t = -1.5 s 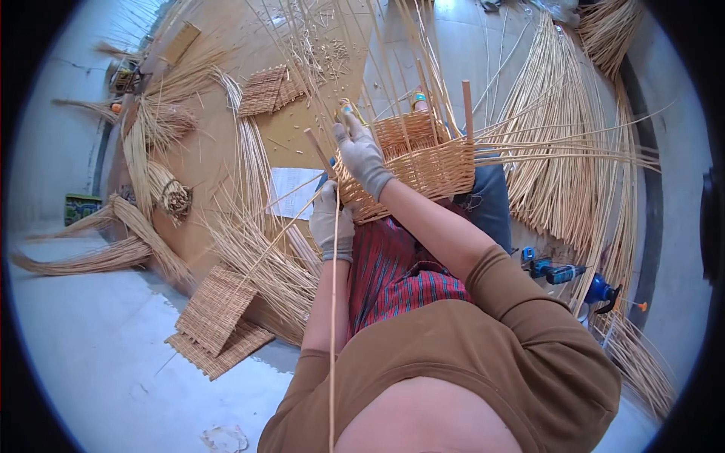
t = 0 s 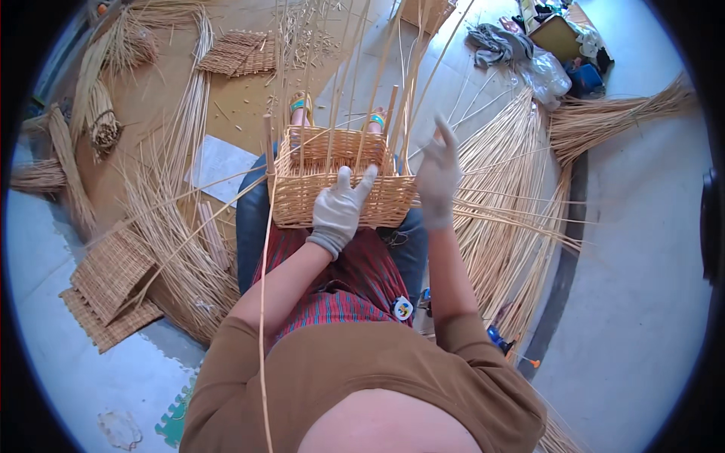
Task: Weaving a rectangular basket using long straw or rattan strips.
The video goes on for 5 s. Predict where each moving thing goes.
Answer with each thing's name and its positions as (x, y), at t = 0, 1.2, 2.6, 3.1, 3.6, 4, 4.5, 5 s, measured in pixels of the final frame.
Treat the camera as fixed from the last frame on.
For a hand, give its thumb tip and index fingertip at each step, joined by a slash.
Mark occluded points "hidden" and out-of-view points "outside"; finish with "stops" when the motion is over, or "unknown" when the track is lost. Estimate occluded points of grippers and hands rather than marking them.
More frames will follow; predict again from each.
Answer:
left hand: (350, 198)/(370, 169) (288, 182)/(283, 173) (362, 227)/(362, 211) (313, 210)/(315, 186) (302, 197)/(321, 161) (315, 187)/(324, 161) (360, 191)/(380, 172) (294, 184)/(281, 156)
right hand: (426, 150)/(427, 133) (326, 164)/(326, 142) (297, 228)/(290, 202) (369, 163)/(377, 157) (362, 143)/(371, 130) (401, 165)/(403, 158) (409, 207)/(413, 188) (312, 204)/(304, 200)

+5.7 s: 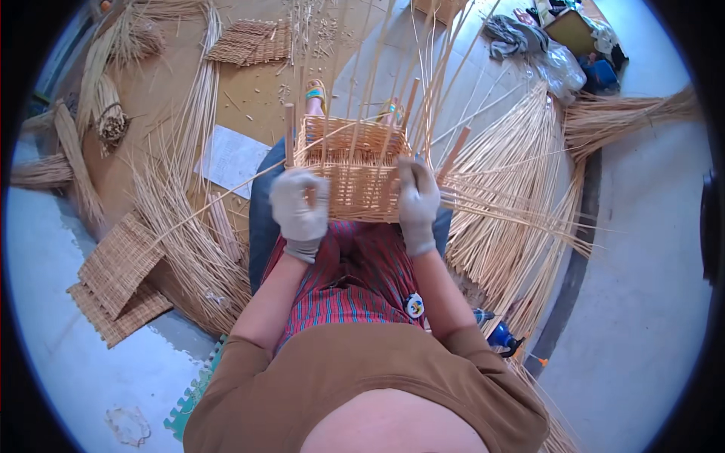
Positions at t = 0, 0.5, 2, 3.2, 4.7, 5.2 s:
left hand: (328, 183)/(313, 167) (332, 181)/(325, 167) (332, 199)/(333, 161) (303, 171)/(296, 144) (370, 145)/(375, 128) (367, 156)/(385, 132)
right hand: (397, 163)/(397, 154) (402, 194)/(405, 174) (381, 140)/(383, 128) (377, 159)/(367, 157) (398, 212)/(393, 200) (403, 95)/(404, 75)

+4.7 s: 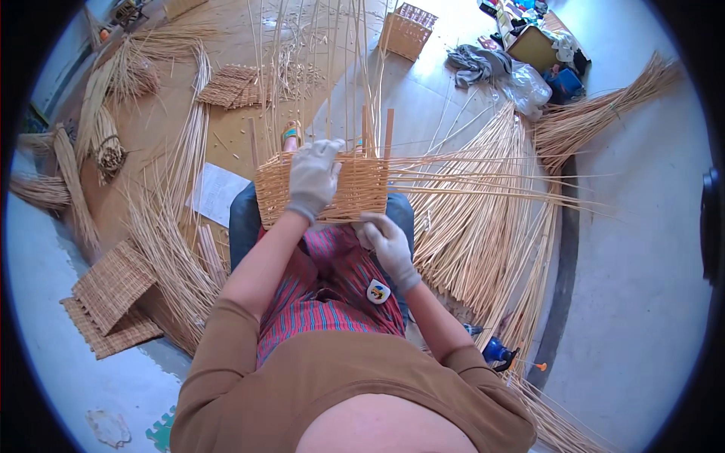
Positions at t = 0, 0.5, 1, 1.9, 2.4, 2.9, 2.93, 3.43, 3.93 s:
small white and blue tape measure: (377, 292) (377, 292) (377, 292) (377, 274) (359, 224) (417, 121) (415, 119) (415, 121) (376, 279)
left hand: (336, 168)/(339, 153) (335, 179)/(349, 157) (324, 178)/(315, 142) (378, 247)/(378, 239) (347, 218)/(349, 220) (245, 120)/(244, 119) (247, 121)/(247, 119) (248, 127)/(250, 122) (344, 164)/(346, 149)
right hand: (366, 227)/(361, 218) (361, 122)/(360, 104) (363, 196)/(367, 182) (365, 303)/(365, 287) (351, 237)/(355, 217) (402, 125)/(412, 119) (399, 123)/(411, 122) (402, 124)/(412, 124) (367, 290)/(375, 287)

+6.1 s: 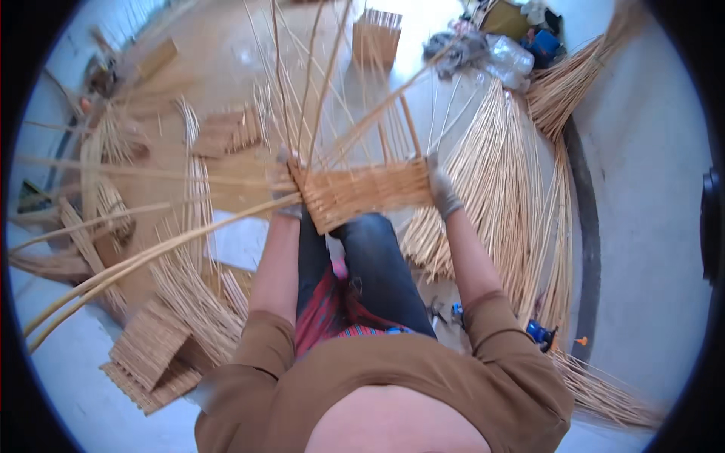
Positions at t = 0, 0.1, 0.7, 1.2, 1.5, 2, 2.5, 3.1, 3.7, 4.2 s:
unfinished rectangular wicker basket with long strips: (365, 193) (364, 180) (330, 220) (337, 223) (322, 217) (331, 222) (331, 222) (331, 222) (338, 207) (336, 203)
small white and blue tape measure: hidden (424, 343) (424, 343) (424, 343) (401, 335) (351, 303) (332, 171) (424, 153) (395, 322) hidden
left hand: (274, 159)/(285, 153) (261, 144)/(270, 146) (236, 188)/(254, 189) (245, 206)/(266, 201) (241, 224)/(254, 213) (333, 289)/(329, 290) (245, 176)/(244, 154) (239, 171)/(244, 157) (257, 254)/(247, 239) (263, 283)/(250, 272)
right hand: (439, 143)/(412, 152) (424, 132)/(399, 147) (377, 194)/(385, 194) (394, 220)/(402, 207) (395, 316)/(399, 303) (352, 300)/(350, 278) (329, 156)/(342, 156) (410, 141)/(420, 139) (389, 321)/(385, 303) (266, 341)/(249, 334)

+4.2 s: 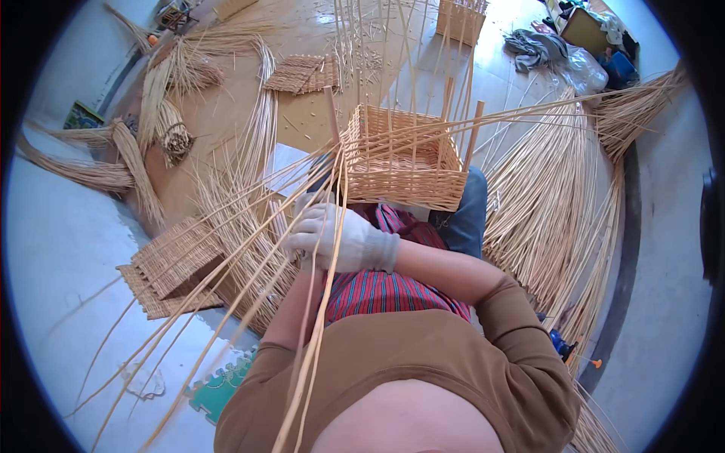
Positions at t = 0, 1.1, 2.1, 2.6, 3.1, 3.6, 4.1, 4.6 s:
unfinished rectangular wicker basket with long strips: (402, 159) (401, 125) (398, 138) (409, 131) (403, 134) (388, 141) (390, 165) (404, 162)
left hand: (313, 217)/(302, 204) (360, 95)/(362, 94) (375, 102)/(366, 97) (366, 104)/(360, 101) (357, 107)/(351, 102) (333, 131)/(321, 118) (345, 195)/(329, 178) (369, 185)/(341, 163)
right hand: (309, 257)/(295, 245) (354, 61)/(355, 84) (357, 63)/(362, 84) (411, 77)/(413, 75) (454, 123)/(466, 123) (450, 136)/(457, 133) (458, 181)/(465, 176) (469, 179)/(477, 174)

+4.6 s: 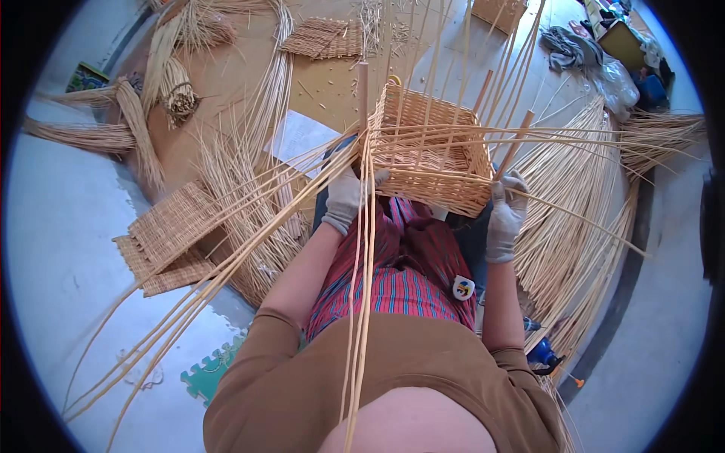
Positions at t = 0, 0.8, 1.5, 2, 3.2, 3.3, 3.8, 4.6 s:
left hand: (390, 174)/(360, 144) (388, 166)/(369, 152) (385, 158)/(364, 144) (386, 157)/(379, 156) (413, 166)/(408, 149) (428, 161)/(420, 157) (429, 159)/(421, 169) (439, 140)/(419, 130)
right hand: (495, 184)/(505, 180) (467, 149)/(462, 141) (388, 89)/(392, 54) (420, 120)/(433, 78) (476, 181)/(479, 172) (495, 175)/(498, 171) (510, 162)/(525, 149) (502, 180)/(491, 187)

